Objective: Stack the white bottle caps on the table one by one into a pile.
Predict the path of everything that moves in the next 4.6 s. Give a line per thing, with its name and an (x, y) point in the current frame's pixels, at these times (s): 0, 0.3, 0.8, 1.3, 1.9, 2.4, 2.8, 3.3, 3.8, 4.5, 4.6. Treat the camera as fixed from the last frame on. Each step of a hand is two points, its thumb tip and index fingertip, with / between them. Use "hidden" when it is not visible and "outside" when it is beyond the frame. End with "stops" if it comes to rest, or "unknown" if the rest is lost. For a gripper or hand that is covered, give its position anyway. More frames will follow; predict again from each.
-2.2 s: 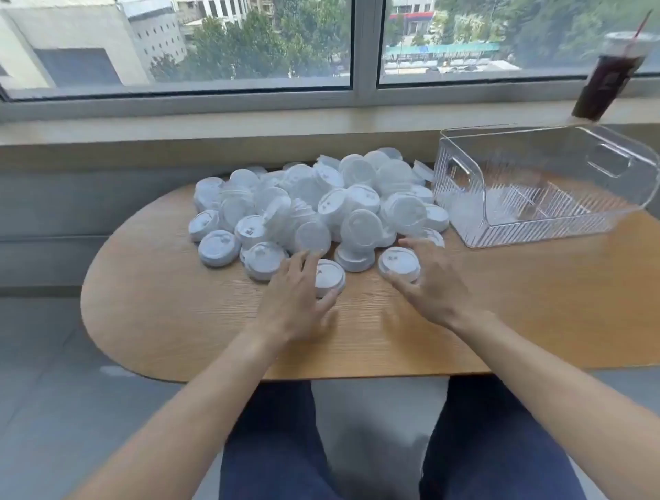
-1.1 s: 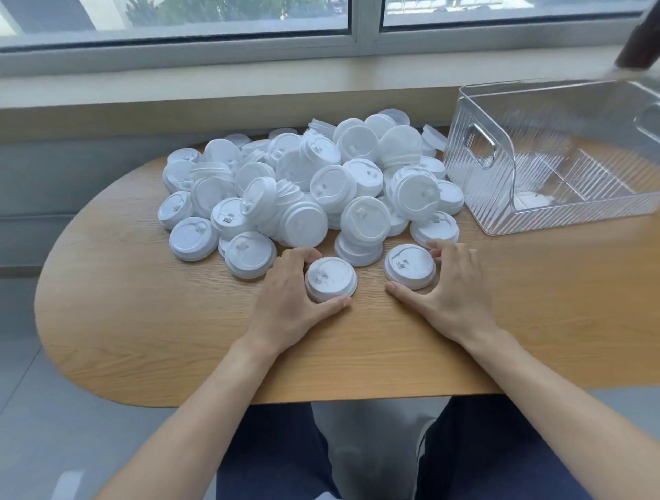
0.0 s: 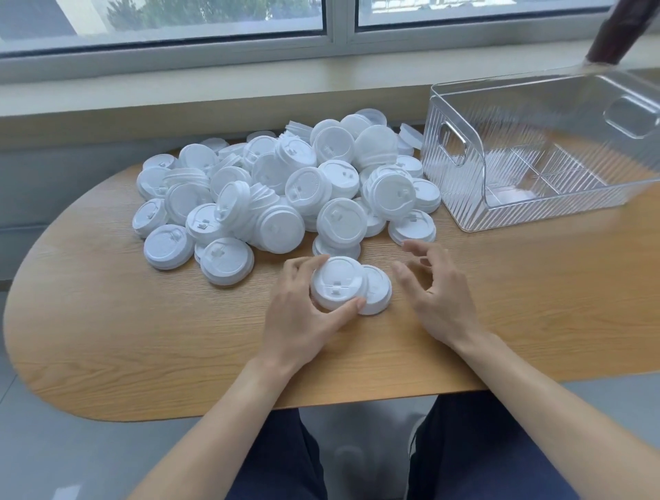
white plastic lid: (338, 281) (362, 280) (368, 286) (370, 287) (370, 287) (370, 287) (370, 287) (370, 287) hidden hidden hidden
white plastic lid: (336, 249) (336, 249) (336, 249) (336, 249) (334, 252) (328, 252) (323, 255) (338, 271) (367, 282) (361, 285) (361, 285)
white plastic lid: (412, 228) (412, 228) (412, 227) (414, 236) (417, 240) (417, 242) (419, 238) (416, 239) stops
white plastic lid: (392, 194) (392, 194) (392, 194) (392, 194) (392, 194) (392, 194) (392, 194) (415, 230) (428, 255) (397, 274) (386, 275)
left hand: (363, 301)/(329, 257) (385, 299)/(350, 255) (392, 305)/(354, 259) (325, 265)/(313, 240) (351, 259)/(323, 228) (345, 262)/(315, 231) (342, 267)/(311, 236) (359, 287)/(327, 253) (388, 300)/(357, 257) (376, 309)/(352, 250) (381, 309)/(350, 252)
right hand: (393, 267)/(403, 246) (414, 252)/(424, 228) (399, 241)/(425, 214) (393, 251)/(427, 217) (403, 254)/(425, 218) (392, 252)/(435, 221) (391, 247)/(420, 204) (397, 252)/(427, 213) (400, 273)/(431, 232) (371, 280)/(409, 248) (360, 281)/(402, 250)

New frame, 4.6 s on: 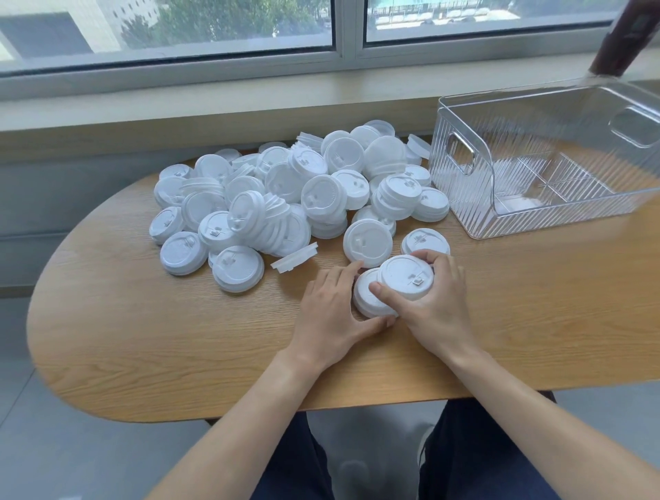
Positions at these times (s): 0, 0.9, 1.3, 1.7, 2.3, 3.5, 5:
white plastic lid: (426, 244) (426, 244) (426, 244) (426, 244) (426, 244) (426, 245) (401, 258)
white plastic lid: (405, 277) (380, 290) (380, 291) (383, 292) (373, 276) hidden hidden
white plastic lid: (295, 258) (295, 258) (311, 264) (320, 284) (325, 282) (370, 276) (369, 283)
left hand: (393, 315)/(361, 259) (295, 276)/(277, 253) (305, 269)/(292, 261) (316, 282)/(297, 273) (338, 307)/(309, 254) (387, 300)/(357, 256) (342, 271)/(342, 257)
right hand: (372, 287)/(413, 257) (373, 318)/(391, 258) (367, 319)/(386, 265) (368, 320)/(388, 261) (365, 316)/(383, 260) (410, 268)/(436, 234) (397, 285)/(414, 225)

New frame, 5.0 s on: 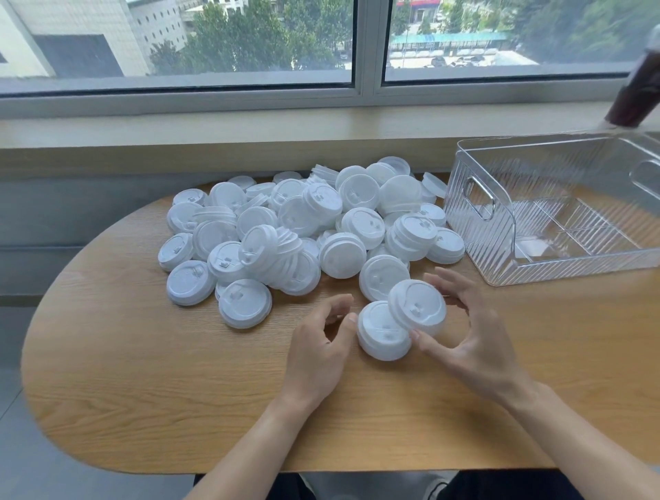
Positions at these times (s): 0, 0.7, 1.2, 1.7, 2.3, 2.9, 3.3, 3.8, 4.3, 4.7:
white plastic lid: (417, 306) (386, 323) (387, 324) (387, 324) (387, 324) (387, 324) (387, 324) (387, 324) (387, 324) hidden
white plastic lid: (384, 276) (384, 276) (384, 276) (390, 278) (382, 267) (335, 294) (327, 312) (329, 313) (346, 311) (390, 320)
white plastic lid: (416, 230) (416, 230) (416, 230) (416, 230) (424, 232) (446, 287) (438, 301) (437, 299) stops
left hand: (354, 315)/(354, 300) (341, 312)/(348, 296) (348, 293)/(380, 259) (375, 293)/(395, 248) (375, 285)/(365, 236) (354, 316)/(315, 276) (343, 328)/(309, 298) (342, 335)/(312, 284) (363, 338)/(334, 291) (398, 353)/(380, 291)
right hand: (412, 336)/(431, 273) (389, 344)/(392, 296) (436, 285)/(441, 264) (418, 246)/(436, 225) (410, 243)/(446, 218) (427, 302)/(458, 266) (419, 320)/(451, 277) (433, 321)/(447, 275) stops

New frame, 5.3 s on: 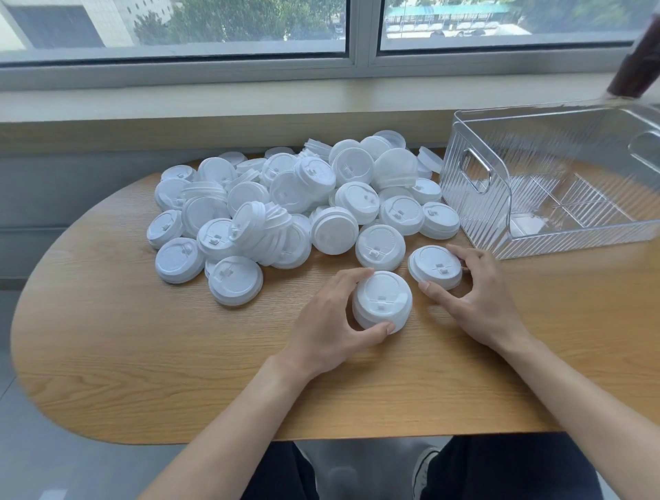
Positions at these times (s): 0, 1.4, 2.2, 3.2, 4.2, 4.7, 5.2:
white plastic lid: (435, 266) (431, 274) (432, 276) (383, 295) (383, 302) stops
left hand: (391, 325)/(371, 271) (380, 325)/(365, 283) (352, 295)/(350, 275) (352, 293)/(352, 277) (378, 325)/(369, 281) (334, 279)/(337, 251) (318, 249)/(329, 204)
right hand: (422, 287)/(446, 250) (387, 321)/(391, 282) (439, 293)/(445, 254) (366, 324)/(386, 270) (390, 330)/(395, 281) (408, 285)/(414, 252) (373, 273)/(395, 229)

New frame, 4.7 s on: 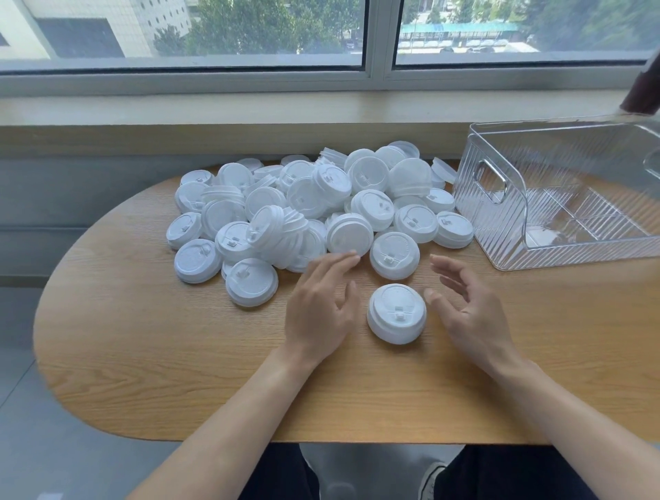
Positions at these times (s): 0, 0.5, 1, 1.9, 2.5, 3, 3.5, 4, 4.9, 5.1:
white plastic lid: (394, 255) (394, 253) (407, 251) (417, 286) (397, 306) (394, 309) (394, 309) (394, 309) hidden hidden
white plastic lid: (350, 236) (354, 237) (354, 240) (333, 303) (332, 304) (334, 305) (328, 300) (326, 298) (393, 305) (392, 310)
left hand: (350, 283)/(353, 255) (333, 254)/(346, 210) (349, 265)/(330, 216) (353, 316)/(314, 285) (335, 324)/(324, 274) (340, 329)/(325, 274) (334, 323)/(315, 275) (333, 321)/(313, 274) (405, 335)/(382, 280) (404, 340)/(382, 284)
right hand: (423, 292)/(430, 259) (387, 279)/(409, 236) (397, 273)/(420, 235) (415, 308)/(429, 265) (390, 335)/(405, 285) (384, 338)/(402, 279) (384, 331)/(393, 282) (383, 334)/(396, 278) (415, 307)/(407, 277) (415, 308)/(407, 280)

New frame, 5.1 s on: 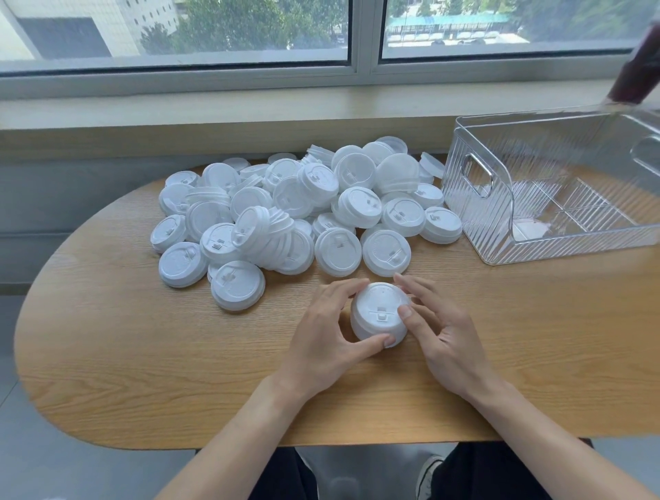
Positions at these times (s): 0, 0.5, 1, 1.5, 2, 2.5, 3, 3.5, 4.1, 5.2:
white plastic lid: (338, 252) (338, 252) (338, 252) (338, 252) (342, 252) (333, 272) (314, 304) stops
white plastic lid: (387, 253) (387, 253) (387, 253) (387, 253) (387, 248) (413, 271) (428, 296) (417, 284) (375, 310) (373, 310)
left hand: (392, 339)/(370, 283) (384, 329)/(365, 283) (380, 332)/(361, 283) (325, 285)/(323, 252) (347, 271)/(323, 231) (342, 296)/(315, 254) (334, 320)/(300, 279) (321, 323)/(302, 263) (331, 317)/(298, 273) (319, 319)/(301, 271)
right hand: (402, 306)/(394, 278) (395, 316)/(388, 287) (390, 317)/(386, 286) (409, 280)/(414, 244) (384, 276)/(398, 228) (397, 288)/(421, 254) (412, 310)/(437, 273) (413, 301)/(427, 254) (369, 334)/(378, 282) (366, 345)/(382, 279)

